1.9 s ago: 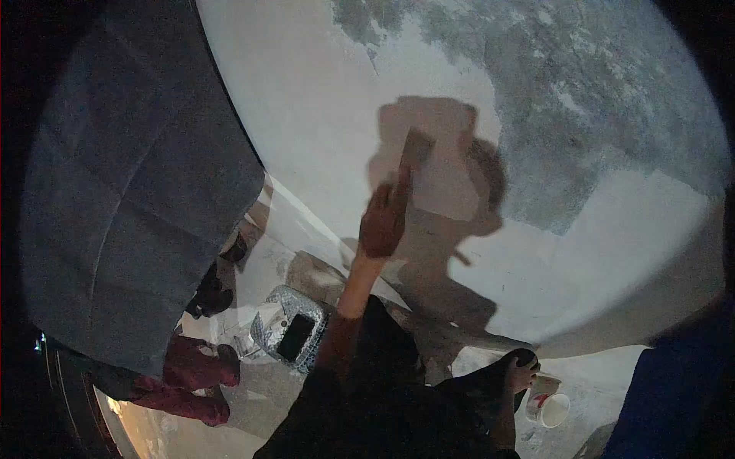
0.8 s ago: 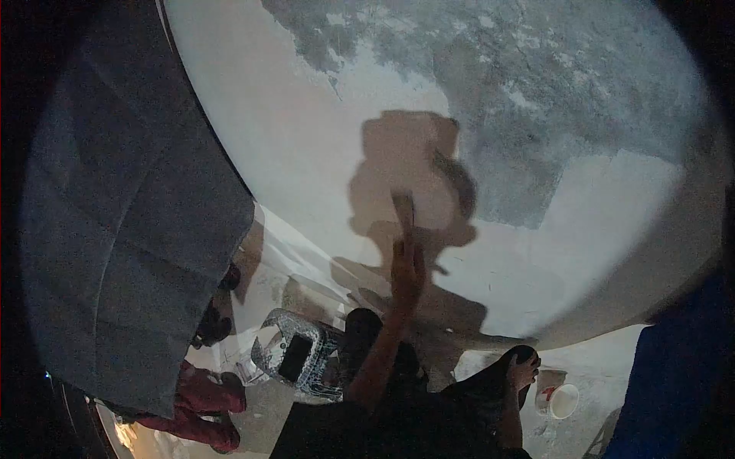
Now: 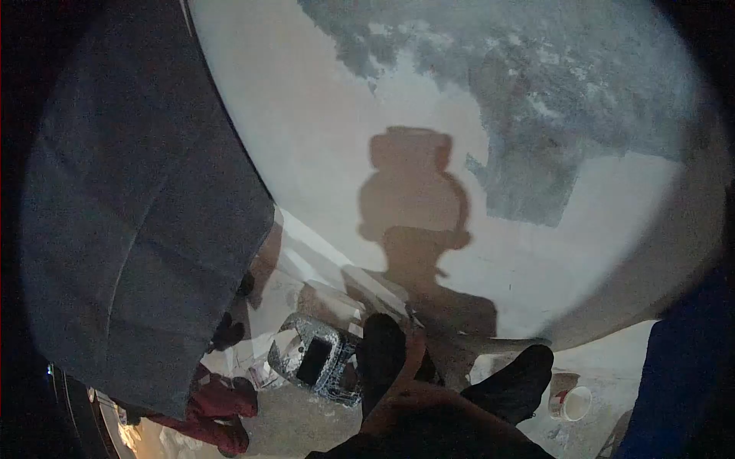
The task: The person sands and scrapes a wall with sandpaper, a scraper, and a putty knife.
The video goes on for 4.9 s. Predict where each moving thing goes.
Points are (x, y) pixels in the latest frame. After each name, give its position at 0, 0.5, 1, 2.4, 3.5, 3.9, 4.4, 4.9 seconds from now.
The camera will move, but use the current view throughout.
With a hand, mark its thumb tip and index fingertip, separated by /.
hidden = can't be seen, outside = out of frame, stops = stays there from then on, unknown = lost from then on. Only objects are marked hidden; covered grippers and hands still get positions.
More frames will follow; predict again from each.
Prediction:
wooden-handled metal scraper: (412, 319) (410, 321) (320, 344) (385, 337) (381, 344) (378, 343) (366, 335) (369, 333)
sheet of sandpaper: (288, 343) (288, 343) (304, 338) (404, 337) (415, 146) (414, 203) (360, 205) (333, 151)
left hand: (402, 340)/(396, 334) (409, 315)/(400, 307) (325, 346)/(317, 347) (407, 357)/(397, 350) (384, 349)/(378, 350) (381, 348)/(375, 348) (372, 345)/(367, 349) (375, 339)/(369, 343)
right hand: (394, 398)/(390, 399) (388, 417)/(382, 413) (447, 370)/(448, 367) (415, 365)/(407, 340) (407, 175)/(417, 137) (432, 223)/(429, 197) (379, 227)/(380, 194) (337, 178)/(339, 141)

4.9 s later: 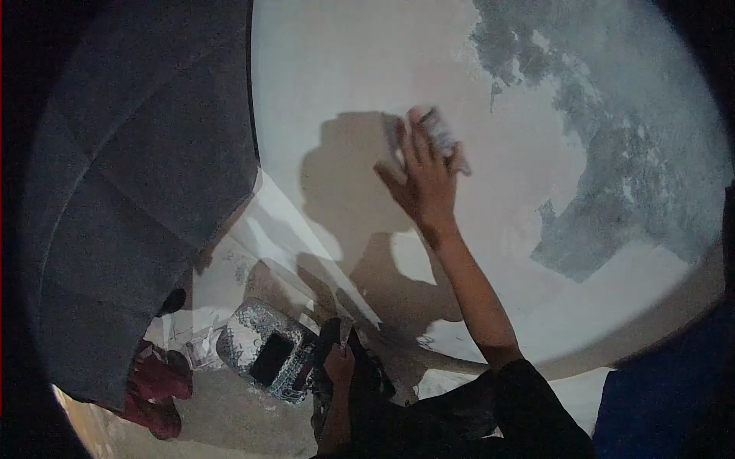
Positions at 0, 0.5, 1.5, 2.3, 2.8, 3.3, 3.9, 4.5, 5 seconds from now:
wooden-handled metal scraper: (343, 341) (383, 310) (289, 322) (253, 331) (254, 332) (253, 349) stops
sheet of sandpaper: (427, 140) (414, 294) (436, 350) (432, 361) (426, 370) (407, 369) (389, 344) (408, 133) (404, 195)
left hand: (346, 347)/(338, 350) (378, 323)/(387, 317) (296, 341)/(290, 332) (255, 347)/(247, 332) (255, 338)/(239, 329) (357, 357)/(343, 346) (391, 327)/(385, 315) (454, 127)/(435, 88) (431, 168)/(402, 143)
right hand: (388, 168)/(411, 125) (413, 324)/(403, 311) (455, 347)/(461, 337) (450, 357)/(453, 352) (441, 366)/(445, 360) (422, 368)/(426, 360) (445, 391)/(448, 368) (491, 380)/(513, 374) (495, 373)/(513, 373)

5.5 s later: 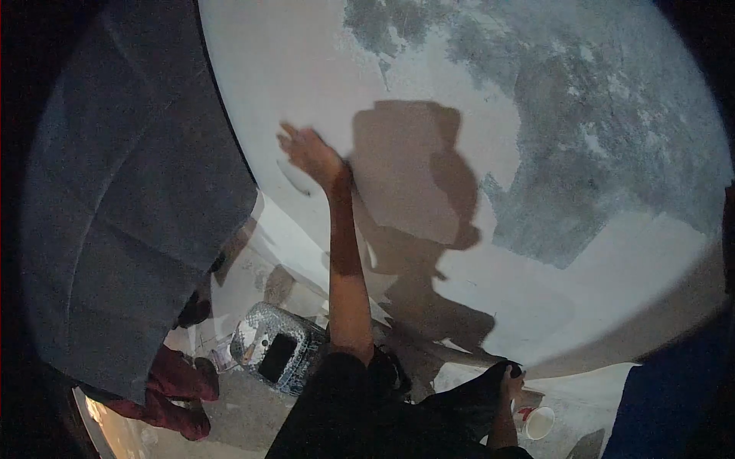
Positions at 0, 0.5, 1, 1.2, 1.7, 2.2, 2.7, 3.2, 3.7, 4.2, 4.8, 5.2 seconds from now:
sheet of sandpaper: (307, 169) (299, 103) (364, 167) (311, 106) (335, 180) (311, 178) (293, 113) (328, 154) (300, 173) (286, 134) (288, 122) (285, 132)
left hand: (313, 128)/(286, 123) (338, 69)/(299, 53) (415, 147)/(373, 114) (355, 75)/(313, 54) (374, 149)/(333, 129) (317, 134)/(288, 130) (321, 63)/(284, 54) (362, 118)/(314, 107) (308, 127)/(276, 131) (313, 88)/(270, 82) (310, 69)/(269, 63) unknown

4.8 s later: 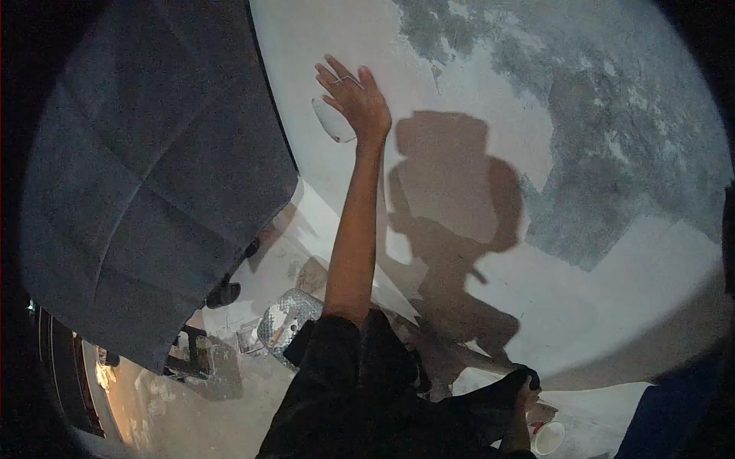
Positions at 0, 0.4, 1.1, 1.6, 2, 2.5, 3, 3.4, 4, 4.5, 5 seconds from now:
sheet of sandpaper: (343, 115) (339, 125) (333, 138) (365, 111) (349, 179) (356, 113) (426, 219) (417, 139) (448, 201) (371, 122) (418, 231)

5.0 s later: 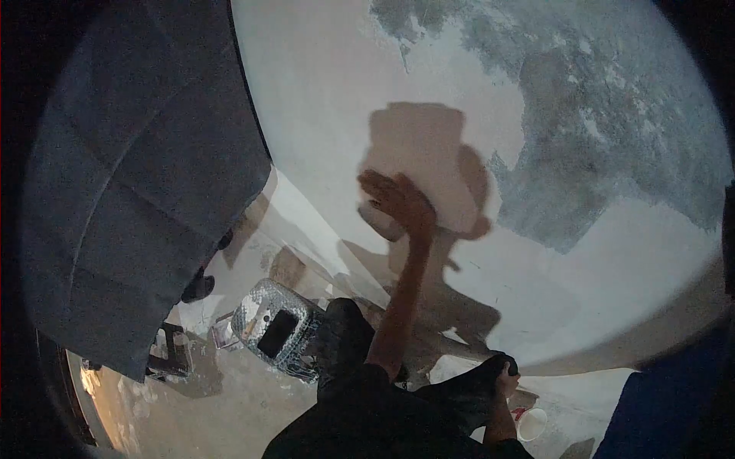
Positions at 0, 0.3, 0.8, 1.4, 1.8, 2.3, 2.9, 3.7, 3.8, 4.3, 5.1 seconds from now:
sheet of sandpaper: (387, 215) (356, 143) (372, 214) (342, 135) (385, 226) (469, 335) (465, 332) (493, 334) (499, 340) (670, 270) (646, 268)
left hand: (395, 171)/(364, 167) (390, 103)/(348, 89) (369, 174)/(346, 175) (353, 87)/(321, 82) (388, 199)/(362, 184) (457, 312)/(468, 292) (455, 314)/(468, 300) (446, 334)/(453, 318) (451, 333)/(459, 319) (355, 326)/(339, 310) (351, 327)/(336, 311)
right hand: (506, 362)/(517, 373) (508, 364)/(519, 376) (507, 362)/(516, 374) (508, 365)/(518, 376) (507, 363)/(518, 375) (489, 361)/(457, 358) (503, 348)/(470, 333) (518, 359)/(509, 337) (511, 371)/(519, 343) (637, 263)/(676, 256) (615, 253)/(646, 241)

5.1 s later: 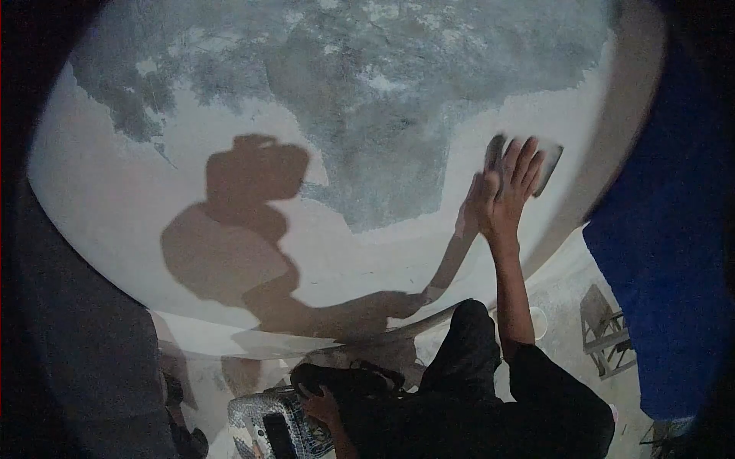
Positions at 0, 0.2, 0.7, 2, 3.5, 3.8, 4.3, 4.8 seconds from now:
sheet of sandpaper: (528, 164) (519, 128) (537, 113) (563, 171) (582, 133) (513, 152) (536, 184) (472, 186)
right hand: (485, 174)/(512, 139) (465, 140)/(496, 100) (480, 117)/(505, 80) (509, 172)/(548, 143) (537, 106)/(582, 99) (446, 177)/(490, 126) (490, 186)/(519, 155) (429, 213)/(443, 171)

